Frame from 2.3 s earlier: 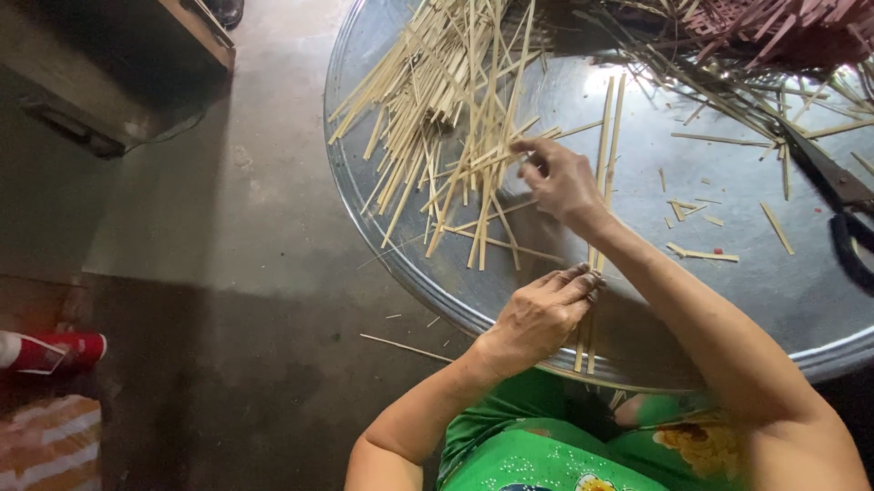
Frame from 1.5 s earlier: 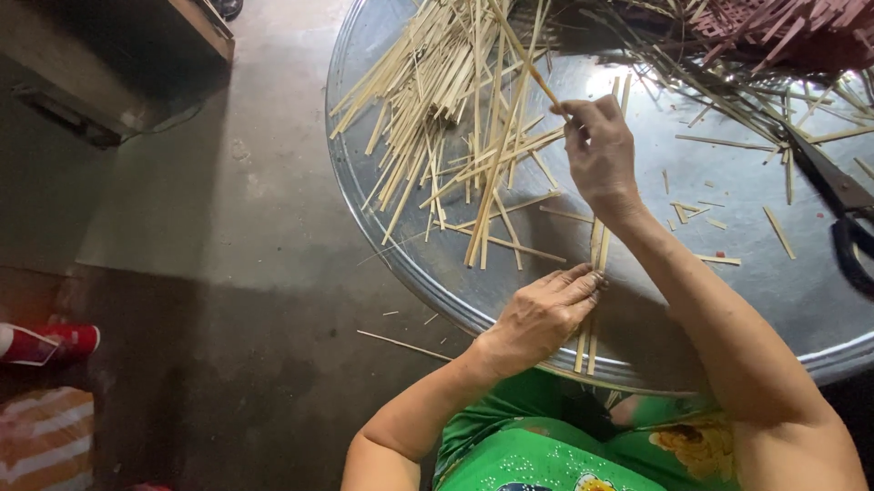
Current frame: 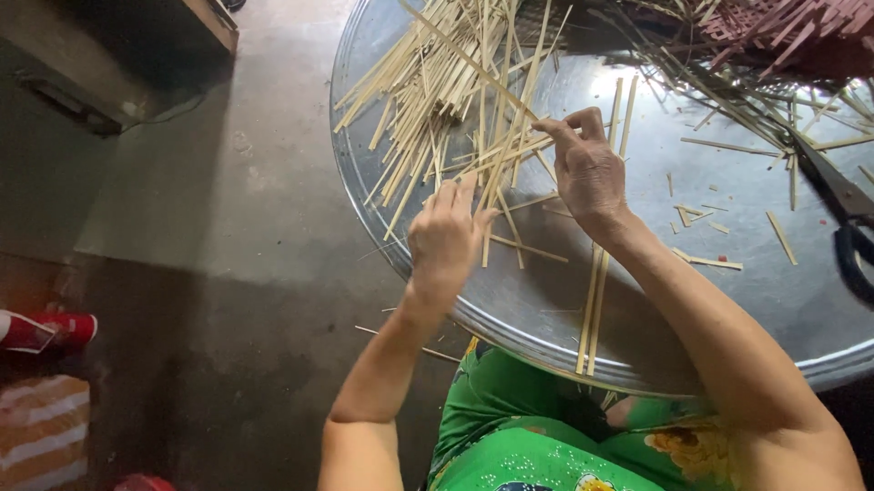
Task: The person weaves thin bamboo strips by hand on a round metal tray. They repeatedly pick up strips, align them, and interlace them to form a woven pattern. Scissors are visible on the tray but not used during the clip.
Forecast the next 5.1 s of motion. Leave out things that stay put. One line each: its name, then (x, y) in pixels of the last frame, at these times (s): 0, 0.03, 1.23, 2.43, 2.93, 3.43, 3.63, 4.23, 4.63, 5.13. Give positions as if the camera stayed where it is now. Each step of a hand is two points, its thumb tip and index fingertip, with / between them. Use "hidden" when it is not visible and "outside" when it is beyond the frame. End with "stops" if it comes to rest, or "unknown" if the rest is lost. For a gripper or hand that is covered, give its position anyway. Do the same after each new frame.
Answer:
thin bamboo strip: (526, 110) (525, 110) (660, 152) (735, 196) (705, 192) (696, 194) (701, 201) (705, 226) (710, 217) (697, 241)
thin bamboo strip: (598, 239) (598, 239) (598, 239) (598, 239) (582, 194) (607, 234) (610, 233) (608, 228) (603, 223) (600, 218)
thin bamboo strip: (606, 245) (606, 245) (606, 245) (606, 245) (606, 245) (606, 245) (606, 245) (616, 223) stops
left hand: (495, 214)/(470, 194) (493, 211)/(469, 189) (534, 111)/(550, 51) (568, 230)/(576, 177) (552, 229)/(576, 203) (565, 263)/(603, 251) (566, 264)/(604, 253) (595, 336)/(611, 304) (589, 327)/(605, 299) (602, 371)/(610, 299)
right hand: (563, 150)/(535, 126) (563, 149)/(535, 125) (694, 182)/(681, 155) (730, 176)/(720, 172) (707, 188)/(697, 192) (703, 200)/(696, 192) (696, 198)/(691, 196) (706, 230)/(699, 210) (705, 217)/(707, 207) (685, 232)/(678, 230)

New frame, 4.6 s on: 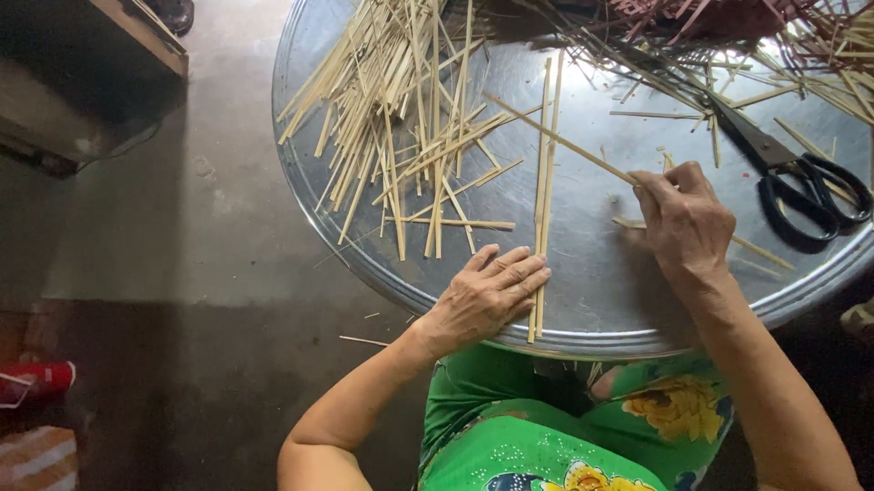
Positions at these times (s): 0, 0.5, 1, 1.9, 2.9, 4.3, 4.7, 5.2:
thin bamboo strip: (638, 183) (628, 207) (629, 204) (630, 198) (560, 244) (568, 256) stops
left hand: (536, 301)/(548, 273) (550, 341)/(551, 272) (552, 346)/(554, 271) (553, 339)/(555, 272) (552, 336)/(554, 276) (546, 340)/(550, 278) stops
right hand: (633, 183)/(635, 174) (616, 200)/(611, 199) (619, 198)/(614, 198) (625, 199)/(620, 194) (563, 243)/(540, 232) (568, 250)/(540, 243) (568, 254)/(539, 242) (570, 259)/(541, 245)

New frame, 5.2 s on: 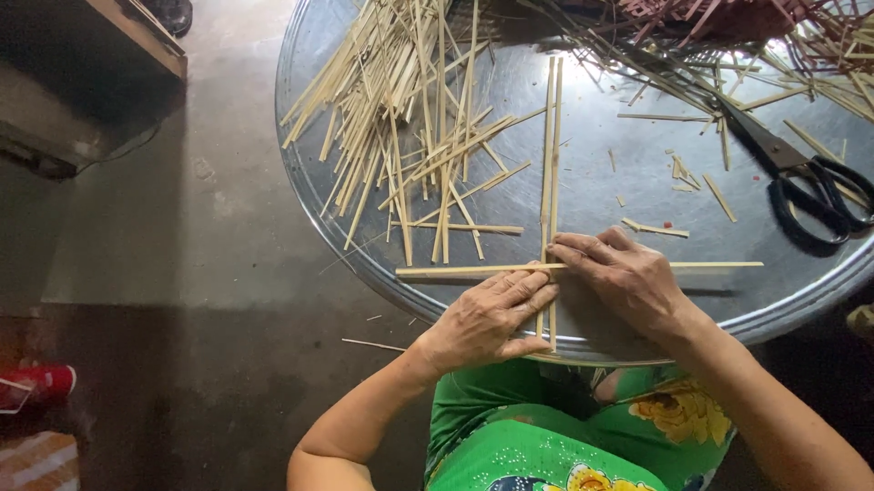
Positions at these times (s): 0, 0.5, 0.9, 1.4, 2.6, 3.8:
thin bamboo strip: (579, 266) (581, 263) (581, 263) (592, 230) (642, 229) (573, 202)
right hand: (579, 265)/(549, 252) (581, 260)/(552, 245) (584, 258)/(552, 242) (595, 235)/(586, 217) (654, 224)/(640, 224) (576, 185)/(578, 163)

